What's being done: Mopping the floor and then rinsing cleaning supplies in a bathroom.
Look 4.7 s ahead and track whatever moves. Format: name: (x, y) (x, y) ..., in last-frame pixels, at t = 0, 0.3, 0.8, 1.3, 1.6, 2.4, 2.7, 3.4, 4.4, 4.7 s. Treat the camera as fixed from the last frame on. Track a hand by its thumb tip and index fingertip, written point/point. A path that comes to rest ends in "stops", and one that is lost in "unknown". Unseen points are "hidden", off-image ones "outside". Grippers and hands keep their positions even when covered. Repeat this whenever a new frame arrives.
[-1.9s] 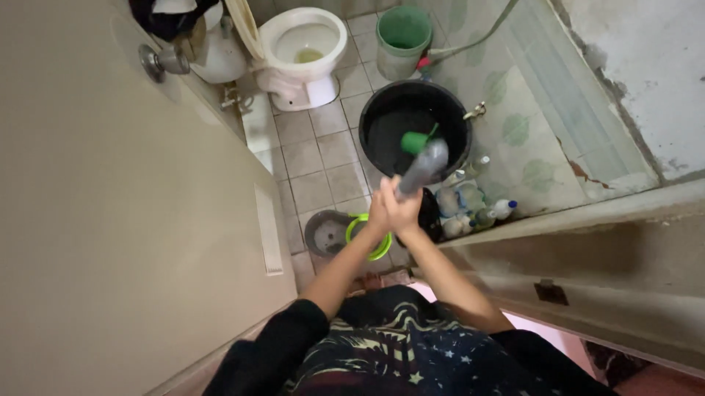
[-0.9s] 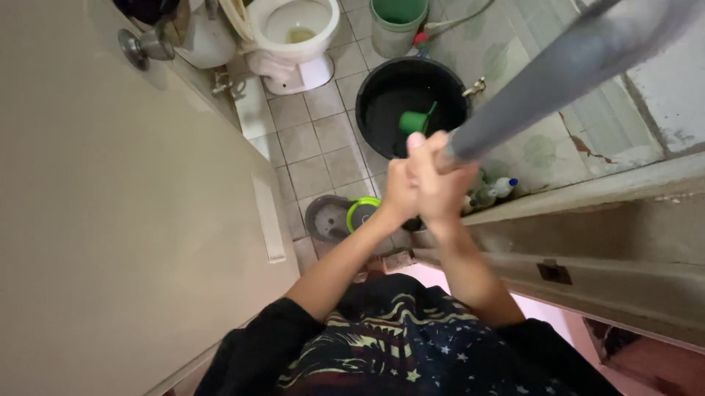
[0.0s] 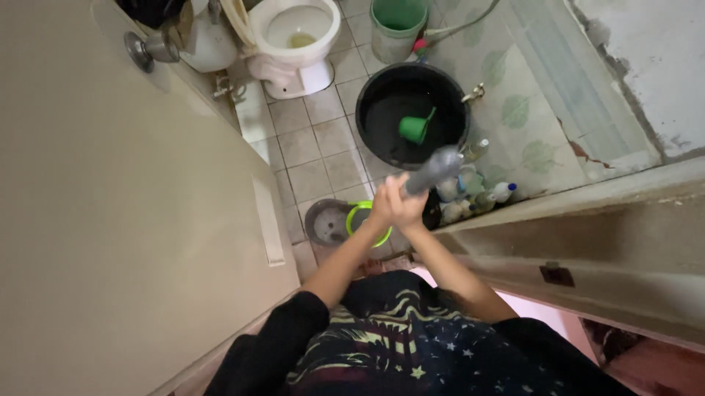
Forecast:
spin mop with steel and grey handle: (408, 191) (453, 155) (416, 166) (402, 179) (434, 152) (416, 163) (428, 162) (388, 168) (406, 174) (399, 168)
left hand: (407, 186)/(410, 174) (442, 174)/(432, 171) (416, 177)/(414, 175) (410, 179)/(411, 169) (428, 168)/(420, 169) (423, 167)/(418, 152) (425, 174)/(423, 164) (399, 195)/(391, 174) (406, 183)/(397, 177) (404, 176)/(389, 177)
right hand: (389, 178)/(395, 189) (423, 131)/(428, 159) (394, 154)/(403, 173) (383, 164)/(390, 180) (407, 128)/(415, 158) (394, 150)/(402, 164) (405, 148)/(416, 167) (368, 164)/(385, 171) (380, 228)/(376, 228) (386, 212)/(372, 204)

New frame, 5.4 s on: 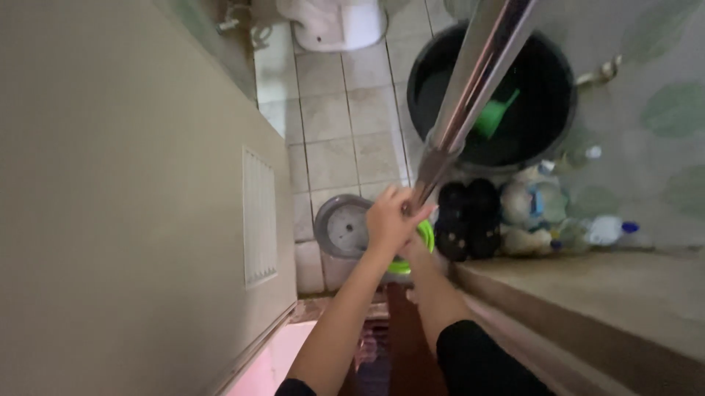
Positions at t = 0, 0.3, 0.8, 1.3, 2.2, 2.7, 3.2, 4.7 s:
spin mop with steel and grey handle: (425, 181) (407, 172) (228, 178) (173, 249) (237, 282) (252, 260) (244, 244) (247, 207)
grey mop bucket with lime green spinner: (366, 231) (366, 231) (366, 231) (366, 231) (374, 226) (367, 203) (398, 184) (371, 103)
left hand: (437, 208)/(415, 201) (426, 206)/(408, 208) (260, 204)/(260, 210) (208, 253)/(216, 274) (272, 257)/(273, 269) (279, 243)/(282, 254) (274, 220)/(277, 231) (279, 186)/(279, 201)
right hand: (405, 216)/(396, 201) (421, 202)/(400, 215) (392, 229)/(375, 257) (382, 239)/(372, 255) (411, 257)/(412, 259) (404, 223)/(402, 217) (386, 193)/(394, 188) (361, 167)/(371, 163)

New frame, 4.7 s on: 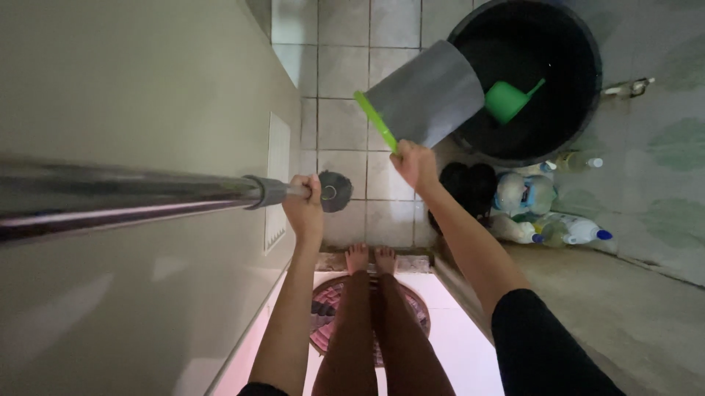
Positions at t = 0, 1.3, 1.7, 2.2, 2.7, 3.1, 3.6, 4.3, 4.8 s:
spin mop with steel and grey handle: (281, 191) (295, 117) (306, 59) (327, 62) (409, 55) (519, 76) (569, 72) (560, 65) (546, 49)
grey mop bucket with lime green spinner: (421, 99) (396, 88) (387, 79) (382, 106) (380, 85) stops
water tap with cream handle: (631, 88) (631, 88) (631, 88) (631, 88) (631, 88) (631, 88) (619, 96) (633, 93) (633, 93)
left hand: (315, 174)/(312, 189) (330, 110)/(326, 122) (339, 57)/(336, 67) (360, 52)/(358, 62) (438, 69)/(431, 92) (514, 93)/(511, 95) (556, 84)/(538, 88) (555, 77)/(535, 84) (548, 69)/(529, 72)
right hand: (390, 156)/(402, 154) (433, 127)/(430, 126) (410, 124)/(408, 123) (411, 154)/(408, 158) (484, 137)/(492, 140) (557, 122)/(563, 120) (605, 98)/(619, 102) (565, 112)/(565, 107) (483, 125)/(483, 129)

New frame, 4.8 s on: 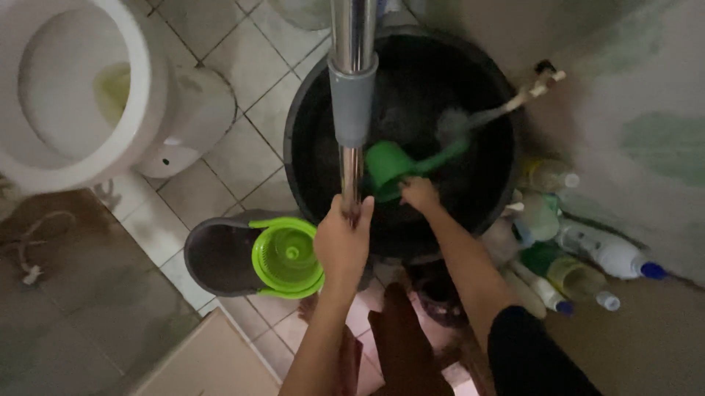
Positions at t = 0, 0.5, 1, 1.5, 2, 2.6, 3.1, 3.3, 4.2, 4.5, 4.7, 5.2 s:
spin mop with steel and grey handle: (351, 171) (304, 213) (236, 302) outside outside outside outside outside outside outside outside outside
green plastic water dipper: (390, 168) (368, 190) (337, 200) (215, 272) (164, 237) (420, 207) (280, 278) (249, 315) (141, 365) (155, 337) (135, 317) (387, 224)
left hand: (372, 199)/(354, 213) (332, 222)/(319, 240) (286, 277)/(286, 288) (239, 372)/(258, 379) (225, 347)/(248, 344) (224, 351)/(245, 361) (216, 352)/(235, 352) (223, 360)/(241, 366) (200, 351)/(227, 360) (198, 356)/(227, 364) (212, 355)/(229, 353) (197, 389)/outside
right hand: (398, 187)/(405, 180) (401, 215)/(405, 220) (376, 225)/(372, 220) (288, 278)/(292, 267) (261, 258)/(253, 232) (418, 227)/(426, 225) (376, 278)/(377, 263) (359, 300)/(367, 276) (272, 305)/(278, 305) (293, 298)/(299, 291) (296, 287)/(288, 267) (412, 225)/(418, 225)

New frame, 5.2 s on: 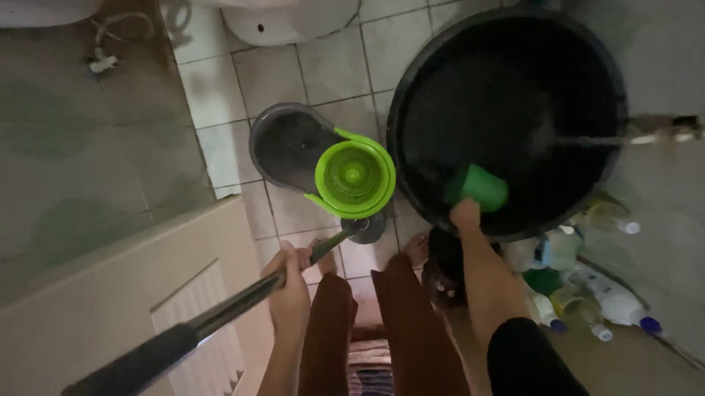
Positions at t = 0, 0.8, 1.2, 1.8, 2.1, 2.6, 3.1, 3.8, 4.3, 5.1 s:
spin mop with steel and grey handle: (259, 290) (231, 317) (180, 330) (149, 334) (137, 322) (138, 300) (147, 296) (138, 279) (137, 265) (123, 251)
grey mop bucket with lime green spinner: (323, 162) (323, 162) (323, 162) (323, 162) (323, 162) (318, 152) (313, 140) (298, 85) (295, 97) (281, 112)
green plastic water dipper: (479, 189) (378, 147) (349, 130) (464, 177) (498, 120) stops
left hand: (288, 244)/(304, 266) (264, 260)/(287, 280) (191, 280)/(226, 293) (166, 271)/(204, 287) (150, 268)/(183, 288) (155, 246)/(185, 265) (169, 244)/(191, 254) (161, 229)/(188, 242) (163, 217)/(190, 231) (150, 204)/(179, 226)
right hand: (457, 206)/(462, 209) (372, 192)/(382, 190) (370, 198)/(364, 179) (448, 199)/(470, 186) (374, 214)/(377, 213) (356, 197)/(364, 194) (307, 156)/(316, 151) (297, 157)/(304, 155) (306, 174)/(309, 170) (310, 184)/(311, 179)

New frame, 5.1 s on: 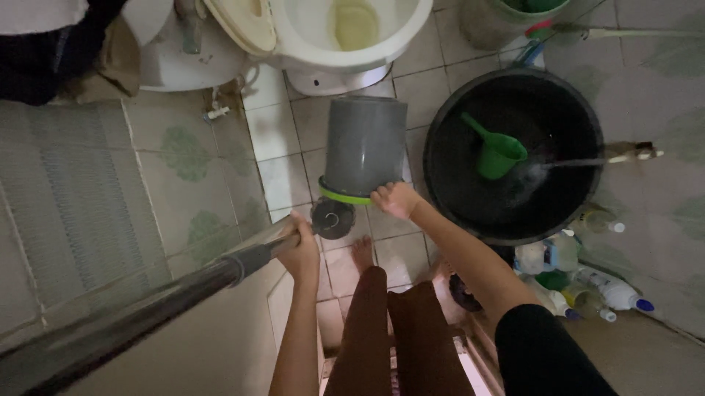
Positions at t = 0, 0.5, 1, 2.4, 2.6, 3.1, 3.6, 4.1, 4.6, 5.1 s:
spin mop with steel and grey handle: (275, 246) (280, 239) (281, 226) outside outside outside outside outside outside outside
grey mop bucket with lime green spinner: (365, 148) (376, 152) (447, 153) outside outside outside outside outside outside outside
left hand: (296, 212)/(308, 229) (302, 207)/(314, 223) (310, 202)/(320, 215) outside outside outside outside outside outside outside
right hand: (379, 202)/(381, 198) (387, 203)/(385, 198) (423, 164)/(437, 163) (612, 5)/(621, 10) outside outside outside outside outside outside

